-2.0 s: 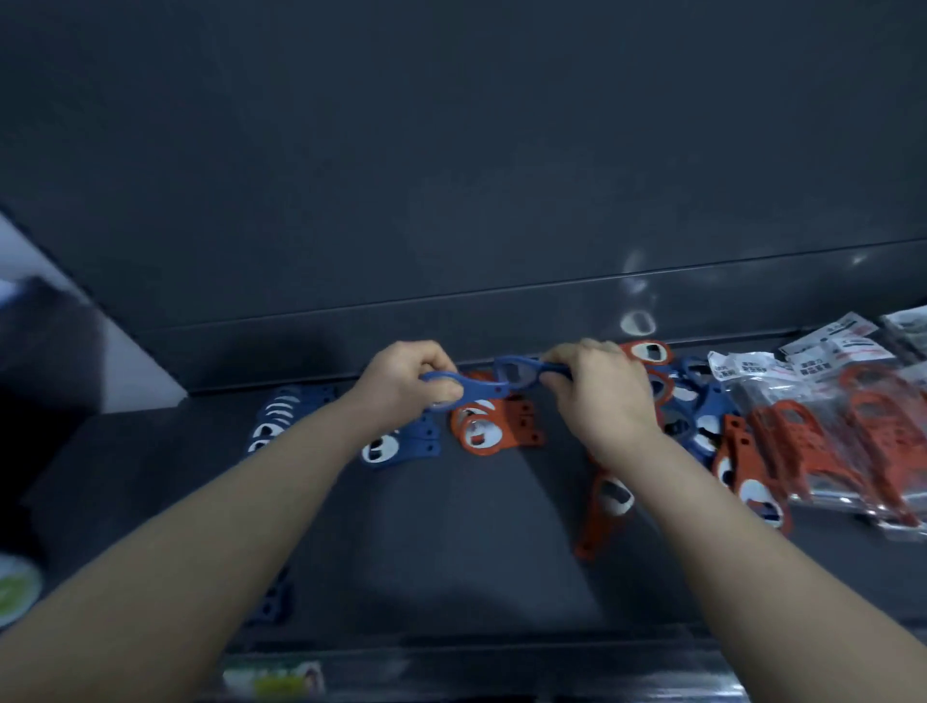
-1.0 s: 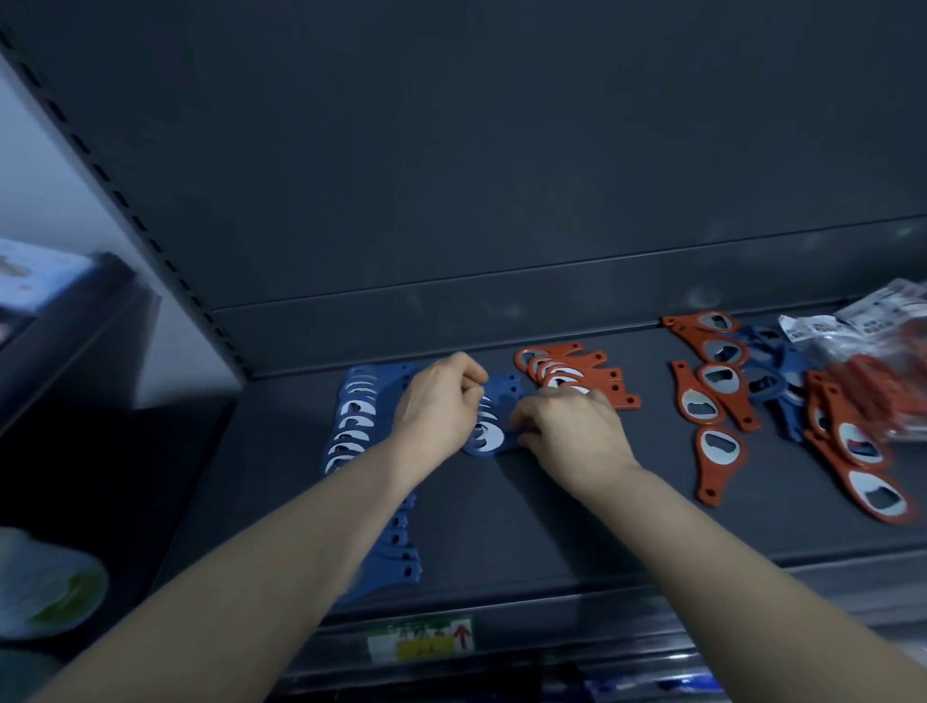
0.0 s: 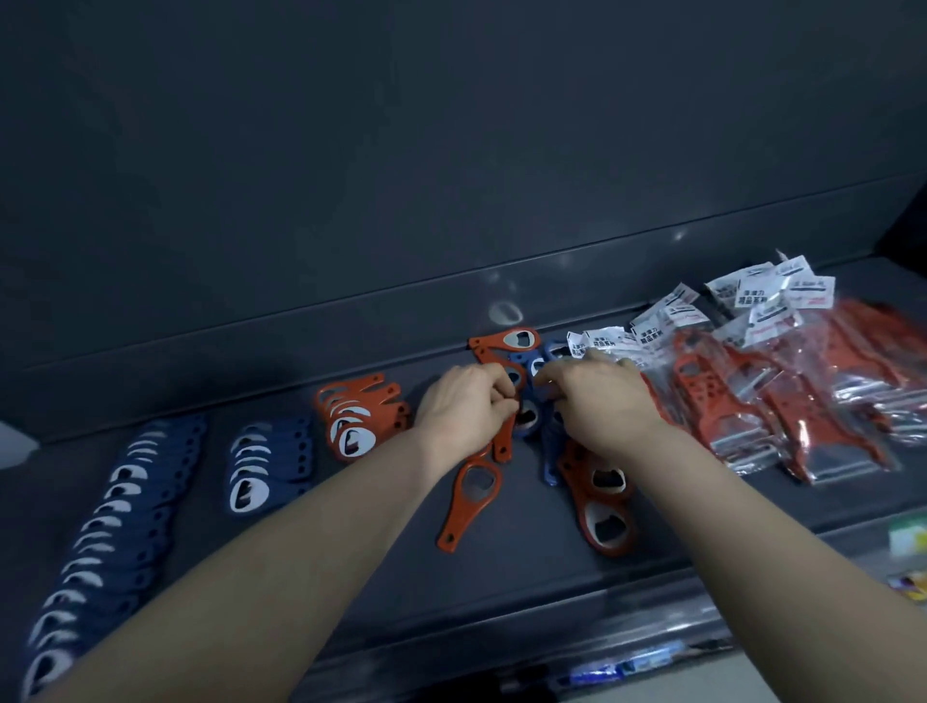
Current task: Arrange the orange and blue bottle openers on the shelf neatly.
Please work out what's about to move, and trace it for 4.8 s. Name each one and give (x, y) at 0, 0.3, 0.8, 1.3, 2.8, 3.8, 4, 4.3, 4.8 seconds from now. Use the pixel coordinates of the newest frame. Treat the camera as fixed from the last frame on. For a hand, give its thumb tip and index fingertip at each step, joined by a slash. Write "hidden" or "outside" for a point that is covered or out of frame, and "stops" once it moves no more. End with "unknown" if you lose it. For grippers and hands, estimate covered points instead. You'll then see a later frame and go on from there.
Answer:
blue bottle opener: hidden hidden hidden (544, 383) (562, 407) (236, 516) (228, 520) hidden hidden
blue bottle opener: hidden (546, 375) (558, 378) (564, 354) (598, 379) (252, 553) (232, 546) (230, 540) (243, 525)
orange bottle opener: (511, 378) (507, 387) (499, 400) (491, 414) stops
left hand: (512, 399)/(510, 392) (540, 408)/(529, 381) (554, 414)/(539, 410) (552, 389)/(539, 385) (570, 417)/(549, 387) (235, 534)/(234, 488) (208, 490)/(211, 458) (217, 471)/(230, 448) (438, 428)/(444, 422)
right hand: (565, 399)/(535, 375) (574, 404)/(562, 385) (569, 371)/(582, 361) (578, 342)/(588, 338) (612, 366)/(617, 357) (273, 531)/(254, 521) (251, 515)/(238, 499) (261, 501)/(258, 489) (537, 449)/(532, 445)

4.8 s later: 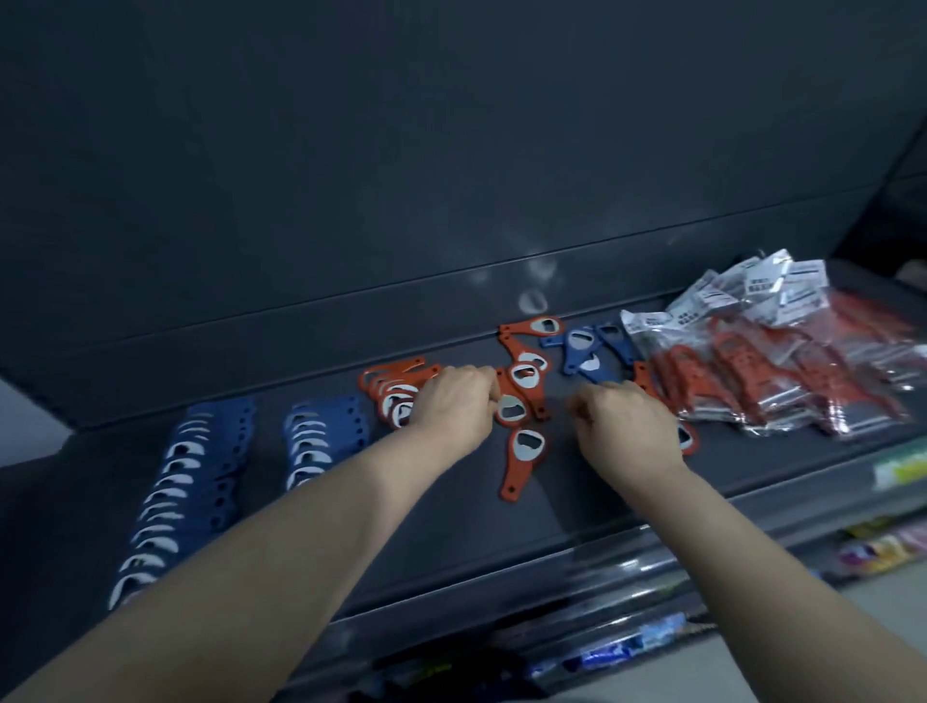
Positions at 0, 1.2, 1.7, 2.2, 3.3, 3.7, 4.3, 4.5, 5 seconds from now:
orange bottle opener: (508, 404) (426, 417) (414, 416) (430, 408) hidden hidden hidden hidden hidden
orange bottle opener: (529, 384) (454, 435) (422, 421) (432, 413) (468, 406) (468, 406) (468, 406) (468, 406) hidden
orange bottle opener: (524, 355) (524, 355) (524, 355) (524, 355) (532, 359) (523, 360) (494, 340) (450, 392) (435, 445)
orange bottle opener: (533, 328) (533, 328) (533, 328) (533, 328) (533, 328) (533, 335) (541, 316) (538, 341) (469, 429)
left hand: (490, 397)/(493, 392) (426, 426)/(412, 387) (392, 381)/(392, 355) (416, 372)/(440, 361) (520, 349)/(523, 353) (536, 362)/(497, 352) (492, 357)/(484, 353) (440, 405)/(445, 392) (433, 442)/(426, 422)
right hand: (583, 410)/(576, 408) (468, 442)/(447, 411) (429, 416)/(401, 385) (441, 412)/(441, 354) (559, 344)/(541, 328) (546, 337)/(547, 319) (545, 317)/(552, 314) (533, 350)/(545, 338) (480, 430)/(492, 421)

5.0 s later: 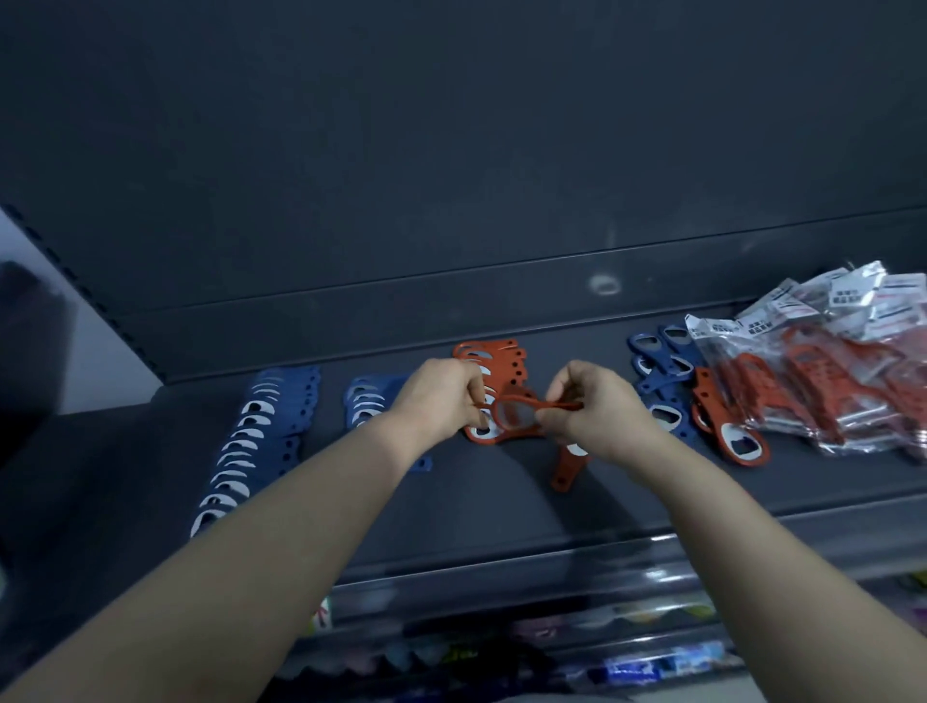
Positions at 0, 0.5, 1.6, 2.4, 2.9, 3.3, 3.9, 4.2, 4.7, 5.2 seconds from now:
orange bottle opener: (526, 413) (494, 436) (499, 439) (499, 438) (499, 438) (506, 428) (488, 433) (488, 433) (488, 433) hidden
orange bottle opener: (569, 464) (569, 464) (569, 464) (569, 464) (569, 464) (569, 464) (579, 453) (602, 438) (589, 454) (545, 428)
orange bottle opener: (707, 479) (707, 479) (707, 479) (707, 479) (707, 479) (707, 479) (683, 457) (707, 480) (687, 457) (646, 425)
left hand: (486, 424)/(481, 404) (453, 393)/(475, 357) (482, 366)/(457, 340) (494, 357)/(485, 341) (490, 387)/(499, 359) (501, 432)/(500, 379) (597, 431)/(584, 408) (620, 440)/(580, 413) (619, 454)/(595, 406) (573, 431)/(562, 410)
right hand: (536, 416)/(550, 407) (501, 422)/(499, 380) (516, 370)/(520, 339) (510, 358)/(514, 338) (559, 382)/(534, 369) (519, 434)/(516, 403) (688, 443)/(674, 432) (736, 485)/(702, 445) (700, 449)/(697, 428) (655, 435)/(662, 421)

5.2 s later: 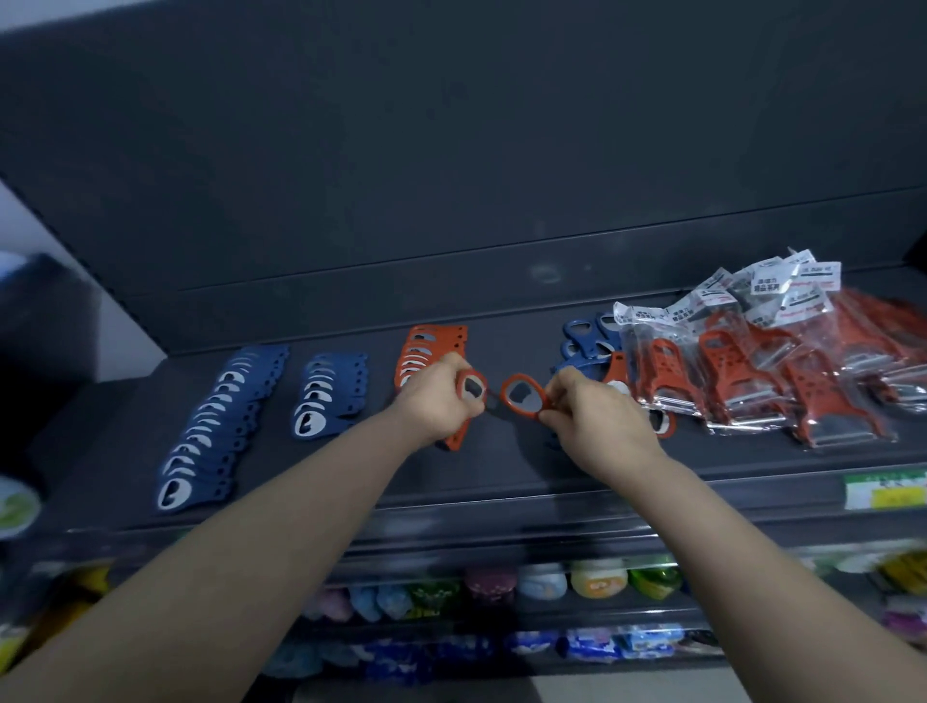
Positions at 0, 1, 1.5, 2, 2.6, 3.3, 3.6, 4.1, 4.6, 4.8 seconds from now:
orange bottle opener: (466, 401) (447, 421) hidden hidden hidden hidden hidden hidden hidden hidden
orange bottle opener: (529, 397) (422, 434) (413, 426) (425, 429) (417, 422) (417, 422) (417, 422) (417, 422) (417, 422) hidden
orange bottle opener: (656, 420) (656, 420) (656, 420) (656, 420) (627, 411) (643, 423) (637, 429) (578, 448) (546, 418) (451, 436)
orange bottle opener: (617, 378) (617, 378) (617, 378) (617, 378) (617, 378) (621, 383) (618, 387) (610, 400) (587, 373) (525, 395)
left hand: (477, 403)/(472, 384) (400, 388)/(385, 381) (423, 369)/(401, 336) (437, 353)/(411, 322) (585, 378)/(594, 368) (605, 353)/(611, 346) (578, 357)/(578, 357) (618, 446)/(573, 408) (554, 427)/(530, 425) (449, 442)/(442, 438)
right hand: (541, 407)/(551, 395) (438, 433)/(441, 416) (433, 391)/(466, 346) (439, 375)/(465, 340) (614, 385)/(610, 372) (676, 376)/(658, 363) (625, 423)/(637, 393) (624, 395)/(602, 365) (590, 382)/(594, 365) (525, 401)/(521, 390)

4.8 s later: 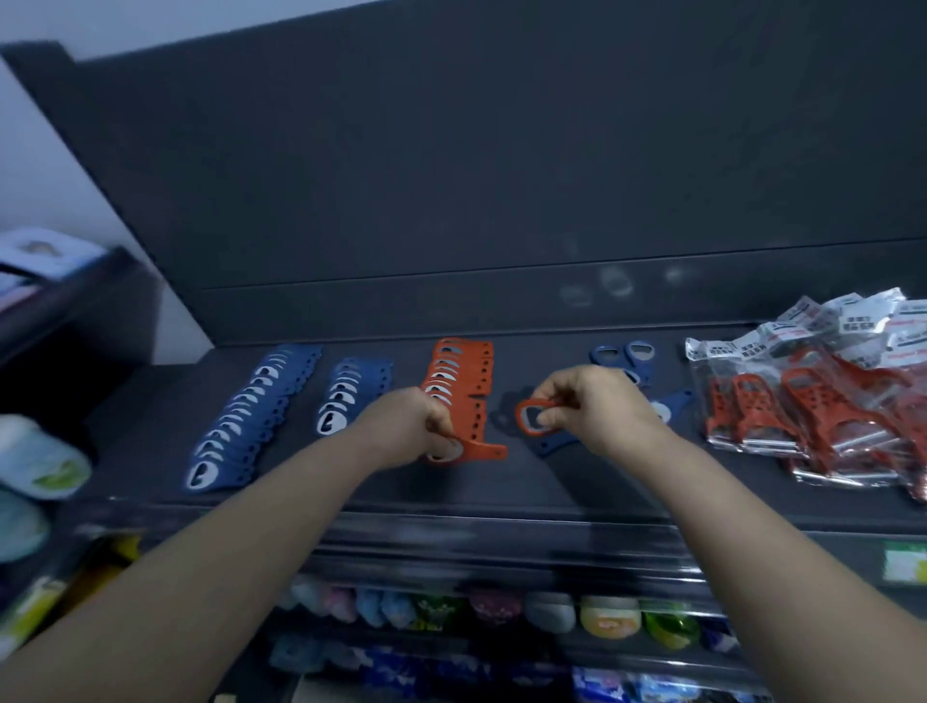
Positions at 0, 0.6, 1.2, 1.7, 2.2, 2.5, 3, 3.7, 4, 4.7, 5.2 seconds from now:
orange bottle opener: (462, 449) (430, 444) hidden hidden hidden hidden hidden hidden hidden hidden hidden
orange bottle opener: (540, 416) (441, 463) (448, 468) stops
blue bottle opener: (570, 436) (570, 436) (570, 436) (570, 436) (558, 440) (560, 429) (486, 383) (314, 440) (322, 434) hidden hidden
blue bottle opener: hidden (608, 412) (608, 412) (616, 410) (623, 407) (619, 405) (592, 413) (370, 425) (334, 456) (337, 438) (337, 438)
left hand: (459, 455)/(452, 451) (416, 421)/(410, 410) (425, 390)/(437, 380) (544, 385)/(549, 374) (587, 430)/(561, 388) (583, 415)/(567, 409) (480, 364)/(479, 365) (318, 447)/(304, 427) (335, 437)/(326, 420) (330, 384)/(339, 377) (551, 386)/(559, 375)
right hand: (539, 423)/(536, 412) (433, 463)/(436, 449) (511, 422)/(498, 410) (645, 423)/(608, 393) (644, 421)/(628, 387) (626, 423)/(627, 381) (588, 413)/(602, 389) (377, 417)/(375, 414) (338, 459)/(340, 443) (377, 414)/(377, 404) (639, 419)/(629, 402)

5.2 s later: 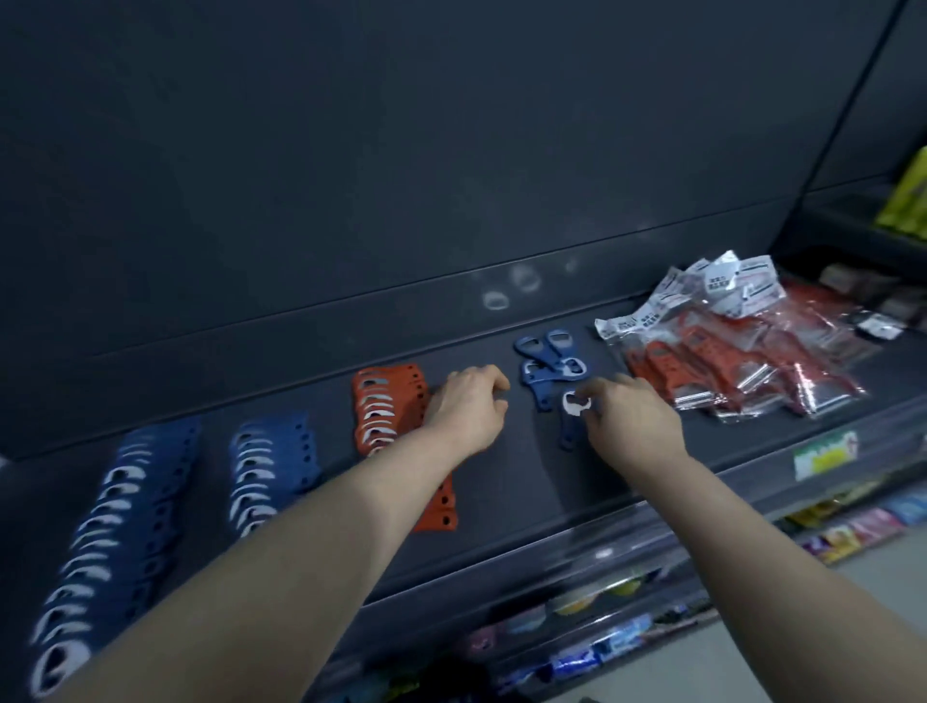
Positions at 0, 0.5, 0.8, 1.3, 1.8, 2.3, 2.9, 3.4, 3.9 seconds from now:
blue bottle opener: (536, 351) (531, 361) (514, 367) (506, 362) (472, 374) (470, 378) (288, 550) (243, 545) hidden
blue bottle opener: (561, 344) (562, 338) (550, 340) (542, 343) (525, 342) (518, 325) (290, 495) (143, 635) (231, 614)
left hand: (501, 395)/(504, 382) (518, 354)/(530, 339) (505, 372)/(498, 355) (504, 373)/(485, 377) (467, 368)/(459, 372) (453, 373)/(450, 373) (262, 547)/(253, 541) (216, 510)/(214, 511) (392, 432)/(401, 424)
right hand: (594, 406)/(577, 392) (571, 340)/(569, 334) (548, 353)/(566, 324) (547, 346)/(545, 325) (534, 353)/(539, 350) (519, 351)/(529, 349) (340, 471)/(329, 455) (253, 565)/(260, 524) (459, 444)/(453, 445)

